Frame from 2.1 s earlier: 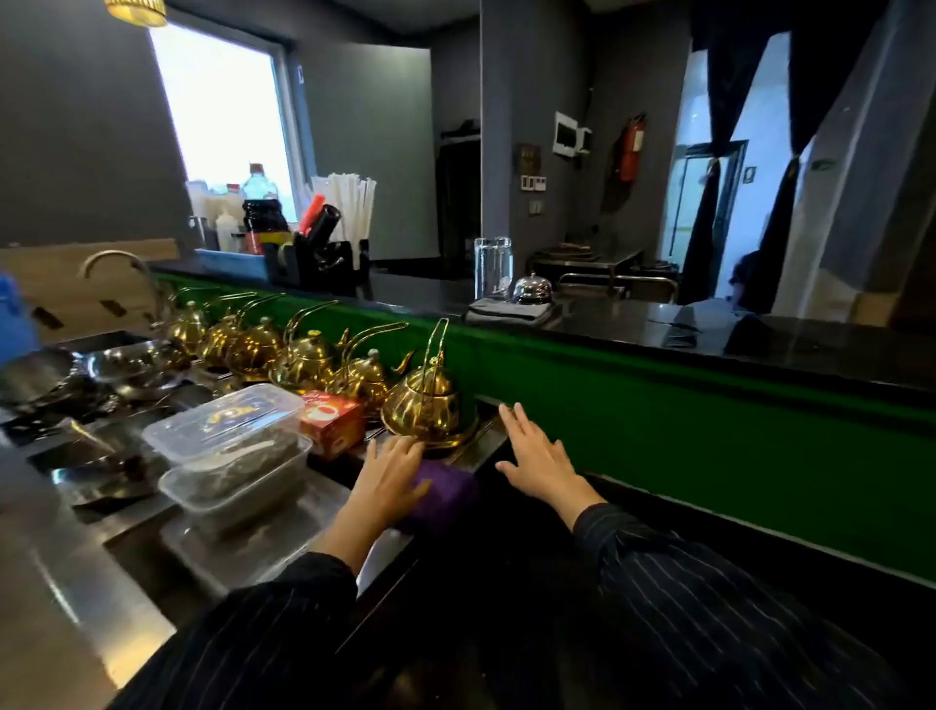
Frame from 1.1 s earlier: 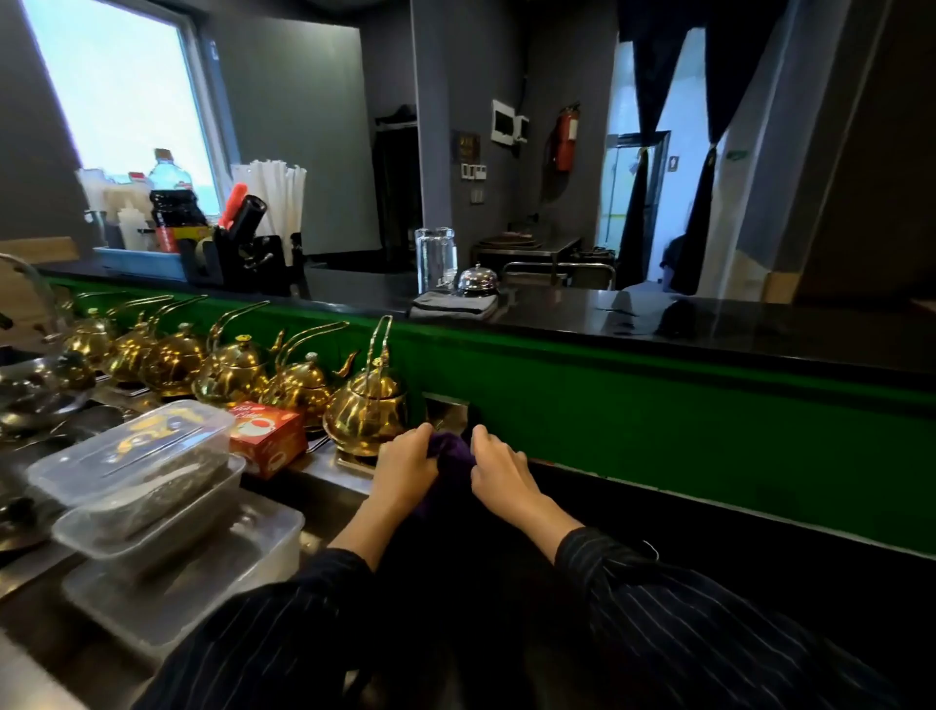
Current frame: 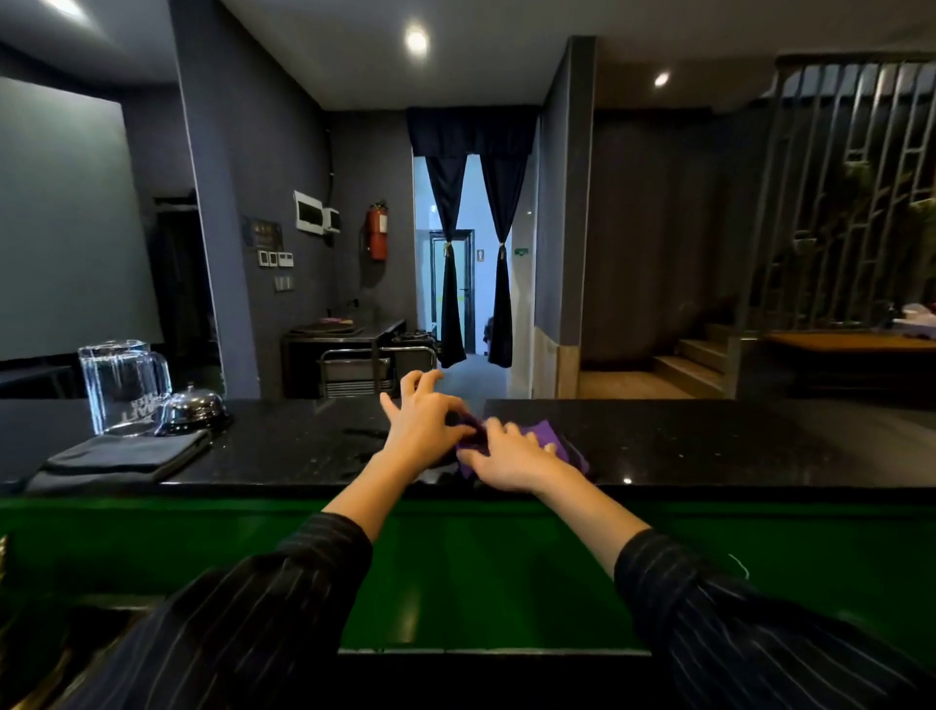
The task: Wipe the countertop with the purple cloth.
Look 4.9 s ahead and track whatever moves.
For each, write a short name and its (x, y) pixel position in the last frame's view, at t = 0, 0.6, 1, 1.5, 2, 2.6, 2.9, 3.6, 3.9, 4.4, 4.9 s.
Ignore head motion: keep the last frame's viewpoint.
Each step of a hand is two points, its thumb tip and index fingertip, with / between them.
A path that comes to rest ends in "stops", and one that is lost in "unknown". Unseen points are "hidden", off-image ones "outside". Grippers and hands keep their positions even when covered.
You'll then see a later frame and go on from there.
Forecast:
purple cloth: (535, 447) (500, 424) (479, 403) (437, 406) (438, 416) (443, 419) (390, 420) (337, 434) (374, 425) (432, 431) (474, 443)
left hand: (470, 429)/(469, 418) (369, 435)/(380, 433) (364, 440)/(380, 432) (360, 440)/(381, 430) (357, 437)/(379, 435) (308, 451)/(331, 439) (303, 452)/(330, 438) (267, 445)/(288, 414) (273, 446)/(300, 414) (325, 459)/(336, 425) (393, 455)/(400, 448)
right hand: (462, 446)/(488, 421) (459, 428)/(466, 413) (469, 392)/(473, 400) (420, 401)/(428, 402) (426, 416)/(427, 408) (427, 411)/(434, 411) (357, 420)/(375, 412) (316, 450)/(303, 441) (339, 435)/(336, 423) (394, 433)/(399, 421) (433, 447)/(429, 431)

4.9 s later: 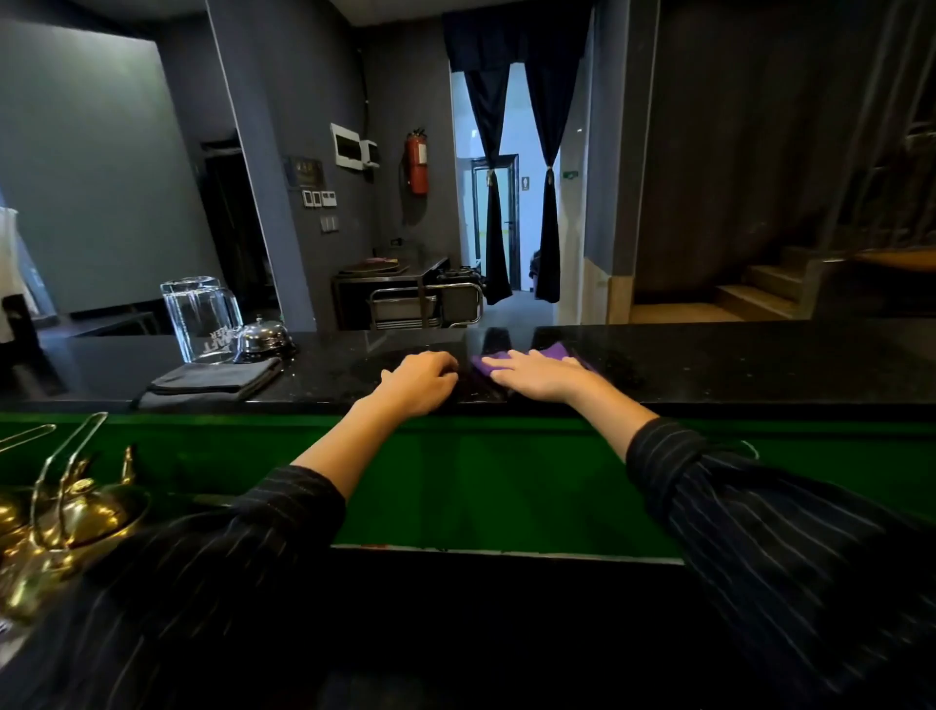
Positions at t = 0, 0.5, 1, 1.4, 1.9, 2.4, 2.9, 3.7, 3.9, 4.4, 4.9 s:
purple cloth: (531, 363) (568, 359) (536, 349) (589, 335) (513, 340) (427, 348) (453, 340) (523, 365) (606, 364) (606, 379) (683, 367)
left hand: (452, 375)/(458, 370) (489, 372)/(487, 359) (493, 372)/(488, 356) (498, 371)/(494, 356) (457, 368)/(451, 363) (429, 371)/(434, 365) (391, 382)/(387, 377) (461, 405)/(439, 379) (520, 398)/(509, 374) (535, 401)/(523, 376) (532, 407)/(530, 375)
right hand: (490, 367)/(485, 354) (536, 372)/(520, 357) (495, 360)/(490, 346) (550, 345)/(546, 336) (497, 352)/(484, 342) (414, 357)/(403, 349) (407, 348)/(408, 339) (490, 377)/(470, 369) (572, 369)/(555, 357) (561, 385)/(546, 372) (619, 368)/(628, 347)

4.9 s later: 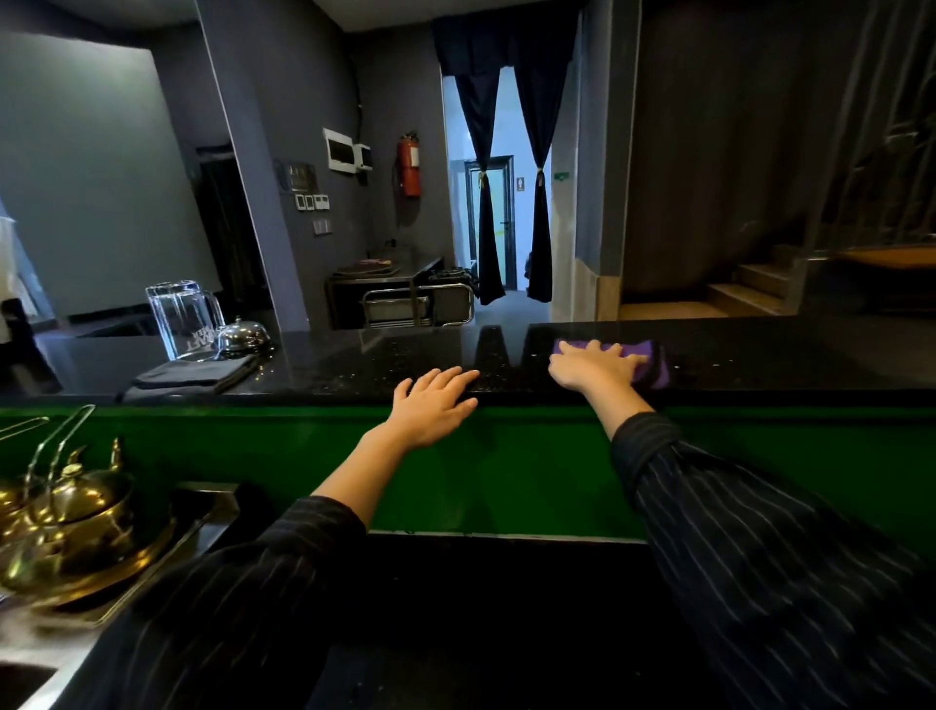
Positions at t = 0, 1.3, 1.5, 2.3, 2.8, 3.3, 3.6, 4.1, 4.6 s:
purple cloth: (614, 360) (401, 337) (354, 353) (432, 364) (570, 351) (555, 332) (553, 336) (471, 355) (561, 355)
left hand: (473, 397)/(475, 369) (323, 390)/(317, 361) (322, 393)/(303, 343) (341, 398)/(338, 348) (498, 371)/(494, 359) (501, 366)/(507, 352) (482, 369)/(470, 366) (401, 382)/(406, 373) (353, 393)/(353, 374)
right hand: (555, 361)/(568, 343) (354, 346)/(375, 337) (328, 367)/(321, 358) (404, 372)/(400, 361) (534, 355)/(532, 344) (506, 337)/(516, 327) (529, 346)/(519, 337) (422, 367)/(416, 353) (504, 355)/(519, 341)

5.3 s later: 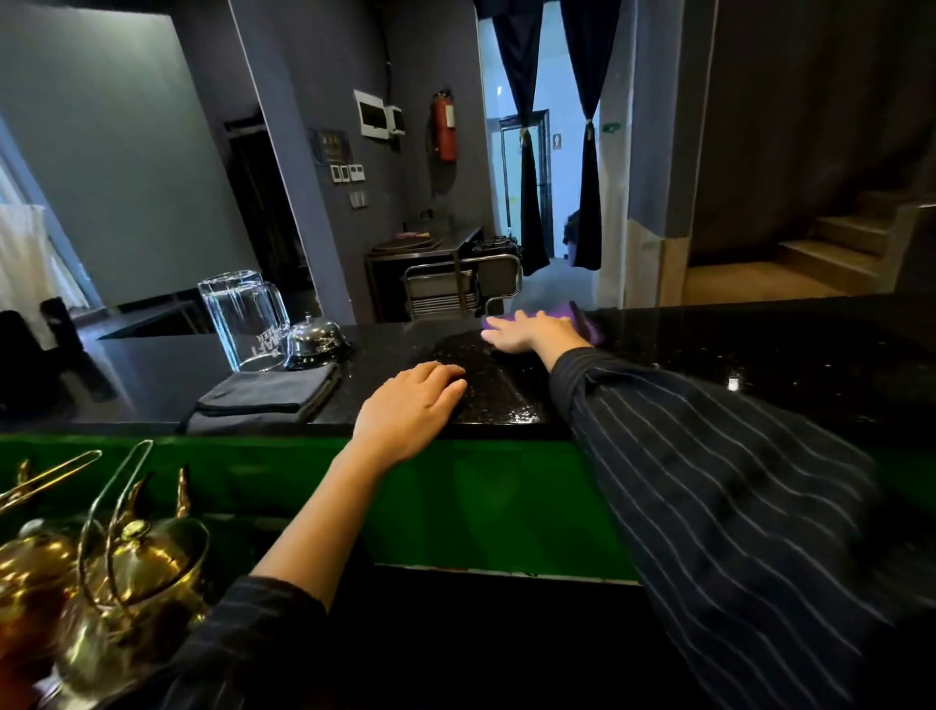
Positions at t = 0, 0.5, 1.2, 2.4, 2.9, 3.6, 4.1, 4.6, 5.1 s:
purple cloth: (541, 324) (540, 321) (489, 338) (727, 369) (819, 367) (905, 347) (746, 337) (740, 325) (697, 338)
left hand: (460, 379)/(466, 367) (457, 385)/(445, 387) (472, 388)/(426, 328) (713, 398)/(642, 357) (710, 360)/(684, 359) (740, 371)/(731, 364) (721, 365)/(705, 375) (645, 418)/(597, 380) (485, 426)/(483, 389)
right hand: (480, 334)/(491, 318) (495, 330)/(504, 319) (462, 360)/(451, 342) (653, 382)/(626, 358) (732, 377)/(696, 354) (824, 356)/(789, 335) (679, 358)/(656, 337) (655, 337)/(650, 320) (648, 351)/(627, 338)

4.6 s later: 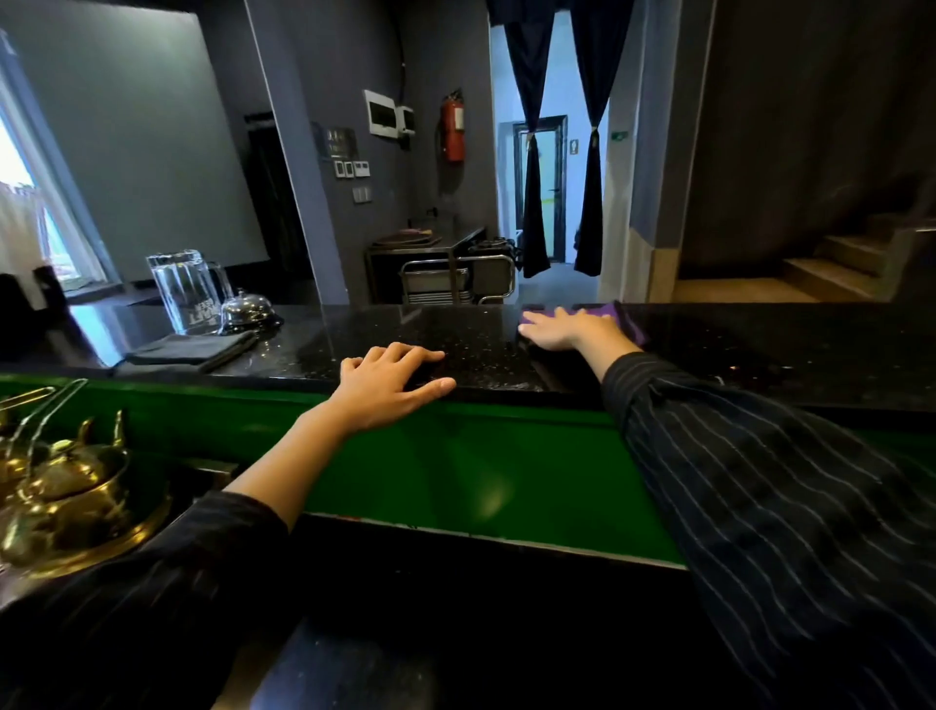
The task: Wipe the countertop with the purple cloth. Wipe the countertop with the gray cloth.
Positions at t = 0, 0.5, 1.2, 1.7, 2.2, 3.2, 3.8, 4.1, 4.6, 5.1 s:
purple cloth: (582, 319) (535, 328) (360, 362) (226, 470) (23, 599) outside stops
gray cloth: (192, 348) (192, 348) (192, 348) (192, 348) (192, 348) (192, 348) (192, 348) (197, 354) (267, 357) (539, 435)
left hand: (452, 384)/(442, 356) (341, 386)/(353, 358) (304, 396)/(304, 342) (236, 433)/(258, 442) (51, 529)/(71, 524) (49, 581)/(80, 545) (144, 388)/(159, 339) (128, 374)/(158, 356) (180, 348)/(186, 333) (524, 388)/(532, 386)
right hand: (513, 326)/(526, 314) (501, 337)/(498, 326) (319, 361)/(326, 351) (235, 479)/(258, 411) (145, 572)/(140, 555) (116, 560)/(123, 542) (185, 371)/(196, 335) (189, 372)/(202, 354) (259, 334)/(286, 331) (529, 377)/(524, 352)

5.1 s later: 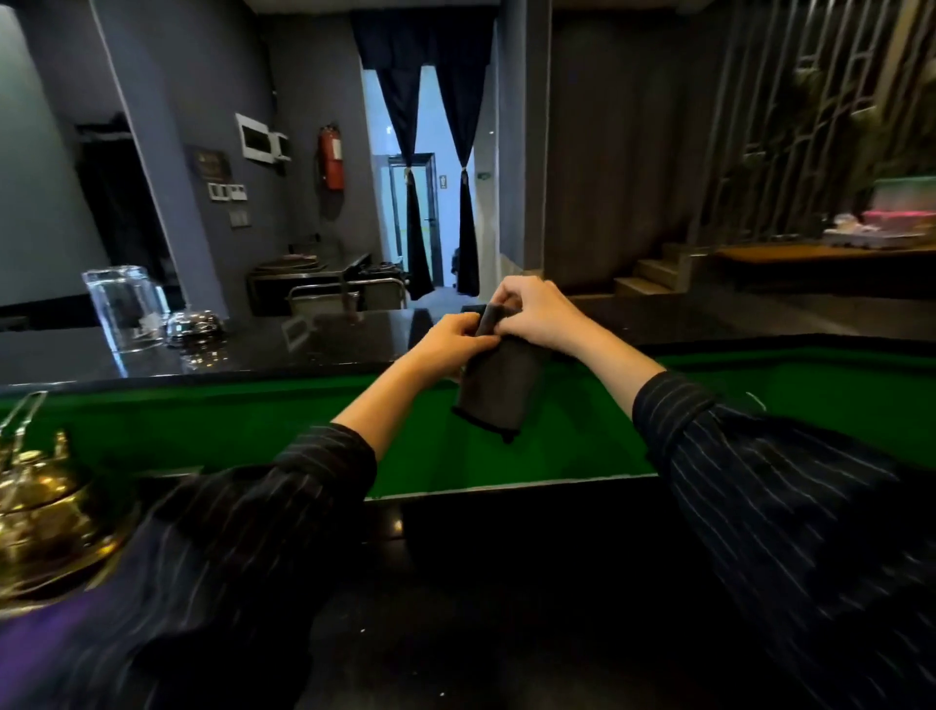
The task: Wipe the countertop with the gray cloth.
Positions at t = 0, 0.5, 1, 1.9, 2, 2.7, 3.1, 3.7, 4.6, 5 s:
gray cloth: (500, 376) (609, 340) (601, 338) (573, 309) (553, 307) (521, 312) (583, 312) (494, 326) (507, 313) (392, 315)
left hand: (498, 338)/(499, 339) (592, 320)/(593, 313) (570, 311)/(561, 309) (522, 328)/(530, 326) (523, 325)/(530, 325) (513, 325)/(511, 331) (467, 329)/(461, 330) (418, 330)/(413, 344) (376, 339)/(387, 334) (373, 338)/(387, 328)
right hand: (500, 331)/(494, 316) (642, 311)/(637, 292) (569, 323)/(580, 312) (544, 302)/(547, 296) (526, 303)/(529, 294) (496, 319)/(496, 303) (564, 315)/(559, 307) (472, 331)/(468, 322) (480, 320)/(485, 305) (367, 328)/(367, 312)

